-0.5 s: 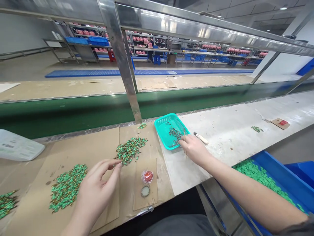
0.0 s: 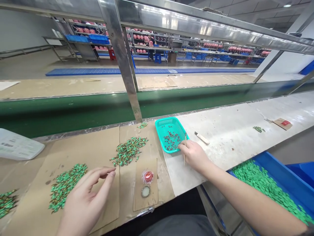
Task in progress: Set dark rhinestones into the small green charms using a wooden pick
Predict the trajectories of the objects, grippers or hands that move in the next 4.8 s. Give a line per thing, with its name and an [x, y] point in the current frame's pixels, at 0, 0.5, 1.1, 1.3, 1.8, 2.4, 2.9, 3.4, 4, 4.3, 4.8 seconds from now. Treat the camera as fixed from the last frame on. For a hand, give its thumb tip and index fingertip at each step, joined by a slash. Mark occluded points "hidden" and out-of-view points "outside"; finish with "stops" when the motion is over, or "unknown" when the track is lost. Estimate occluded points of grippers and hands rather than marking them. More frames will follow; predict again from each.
wooden pick with dark tip: [185, 149] [199, 151] [193, 171] [190, 170] [190, 168] [189, 170] [176, 161] [171, 163] stops
small green charm: hidden hidden hidden hidden hidden [101, 189] [110, 193] [125, 194] [130, 194] [131, 193] [132, 192]
left hand: [111, 173]/[112, 176] [54, 190]/[56, 193] [97, 171]/[92, 173] [89, 168]/[87, 172] [96, 175]/[93, 178] [103, 189]/[103, 187] [115, 192]/[114, 199] [127, 194]/[126, 200] [132, 194]/[129, 202] [133, 193]/[131, 200] [135, 191]/[133, 198]
right hand: [178, 149]/[178, 150] [186, 153]/[180, 152] [180, 164]/[175, 171] [178, 164]/[174, 171] [180, 161]/[174, 170] [179, 163]/[175, 171] [168, 163]/[168, 168] [163, 164]/[164, 166] [160, 166]/[167, 168] stops

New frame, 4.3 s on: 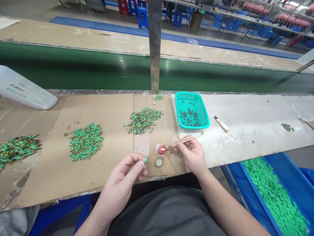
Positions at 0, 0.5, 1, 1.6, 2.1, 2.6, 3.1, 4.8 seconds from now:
wooden pick with dark tip: [186, 142] [187, 143] [194, 156] [198, 165] [203, 170] [206, 171] [206, 171] hidden
small green charm: [145, 160] [147, 159] [156, 172] [157, 181] [158, 183] [158, 188] [157, 187] [142, 166]
left hand: [149, 161]/[144, 166] [151, 159]/[147, 165] [159, 166]/[154, 176] [158, 176]/[156, 185] [159, 178]/[157, 189] [157, 184]/[156, 192] [155, 182]/[155, 190] [143, 161]/[141, 170]
right hand: [177, 141]/[180, 144] [177, 143]/[180, 144] [183, 159]/[188, 159] [180, 173]/[186, 171] [180, 182]/[186, 178] [182, 182]/[189, 181] [181, 183]/[189, 180] [221, 108]/[211, 111]

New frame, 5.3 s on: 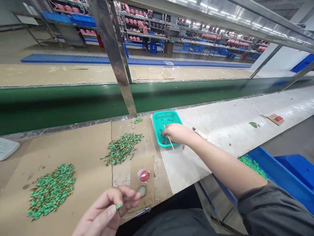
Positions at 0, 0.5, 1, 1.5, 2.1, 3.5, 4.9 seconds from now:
wooden pick with dark tip: [168, 136] [169, 136] [177, 194] [179, 209] [172, 216] [169, 209] [175, 220]
small green charm: [127, 205] [136, 203] [145, 201] [151, 207] [149, 205] [141, 206] [145, 218]
tiny dark rhinestone: hidden hidden [153, 195] [153, 208] hidden hidden hidden
right hand: [162, 139]/[163, 136] [164, 136]/[164, 137] [155, 190]/[158, 199] [155, 200]/[161, 208] [157, 202]/[167, 213] [147, 200]/[157, 207] [151, 214]/[150, 226]

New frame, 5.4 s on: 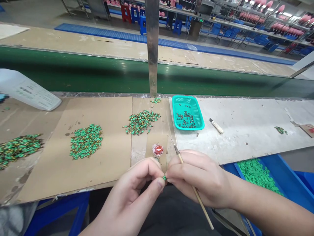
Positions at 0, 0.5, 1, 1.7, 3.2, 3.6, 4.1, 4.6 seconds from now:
wooden pick with dark tip: [193, 187] [196, 175] [214, 143] [216, 158] [211, 180] [208, 155] [185, 139] [181, 143]
small green charm: [165, 178] [165, 167] hidden hidden hidden hidden hidden hidden
small green charm: hidden hidden hidden hidden hidden [129, 166] [140, 163] [144, 165]
left hand: [162, 176]/[161, 190] [165, 165]/[164, 177] [142, 124]/[142, 127] [141, 144]/[144, 161] [85, 147]/[85, 148] [129, 167]/[128, 165] [142, 164]/[140, 166] [147, 167]/[142, 168]
right hand: [172, 177]/[168, 187] [174, 169]/[170, 167] [204, 127]/[199, 137] [204, 139]/[199, 152] [198, 165]/[187, 174] [187, 152]/[181, 152] [175, 142]/[174, 145] [172, 142]/[174, 145]

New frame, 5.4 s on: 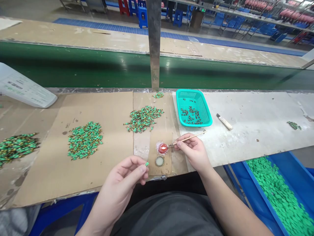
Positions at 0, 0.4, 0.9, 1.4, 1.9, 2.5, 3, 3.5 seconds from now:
wooden pick with dark tip: [186, 139] [196, 145] [197, 161] [200, 163] [206, 163] [208, 165] [206, 164] [205, 164]
small green charm: [147, 164] [152, 168] [156, 181] [157, 183] [157, 186] stops
left hand: [152, 166]/[145, 168] [157, 166]/[152, 175] [161, 178]/[154, 187] [162, 179]/[156, 189] [160, 185]/[156, 191] stops
right hand: [175, 141]/[179, 142] [181, 149]/[185, 150] [178, 169]/[182, 169] [175, 176]/[178, 174] [177, 179]/[179, 177] [176, 181]/[180, 179] stops

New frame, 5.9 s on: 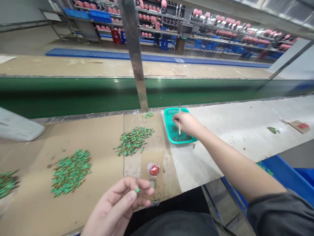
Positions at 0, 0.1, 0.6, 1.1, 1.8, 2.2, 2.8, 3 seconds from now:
wooden pick with dark tip: [180, 120] [189, 127] [190, 216] [191, 227] [184, 223] [189, 215] [186, 220] [186, 219]
small green charm: hidden [140, 193] [155, 215] [155, 218] [153, 214] [154, 214] stops
right hand: [170, 124]/[171, 124] [174, 127]/[173, 131] [159, 208]/[155, 216] [161, 216]/[154, 226] [163, 213]/[149, 224] [162, 212]/[159, 221] [162, 215]/[157, 233] [162, 214]/[156, 231]

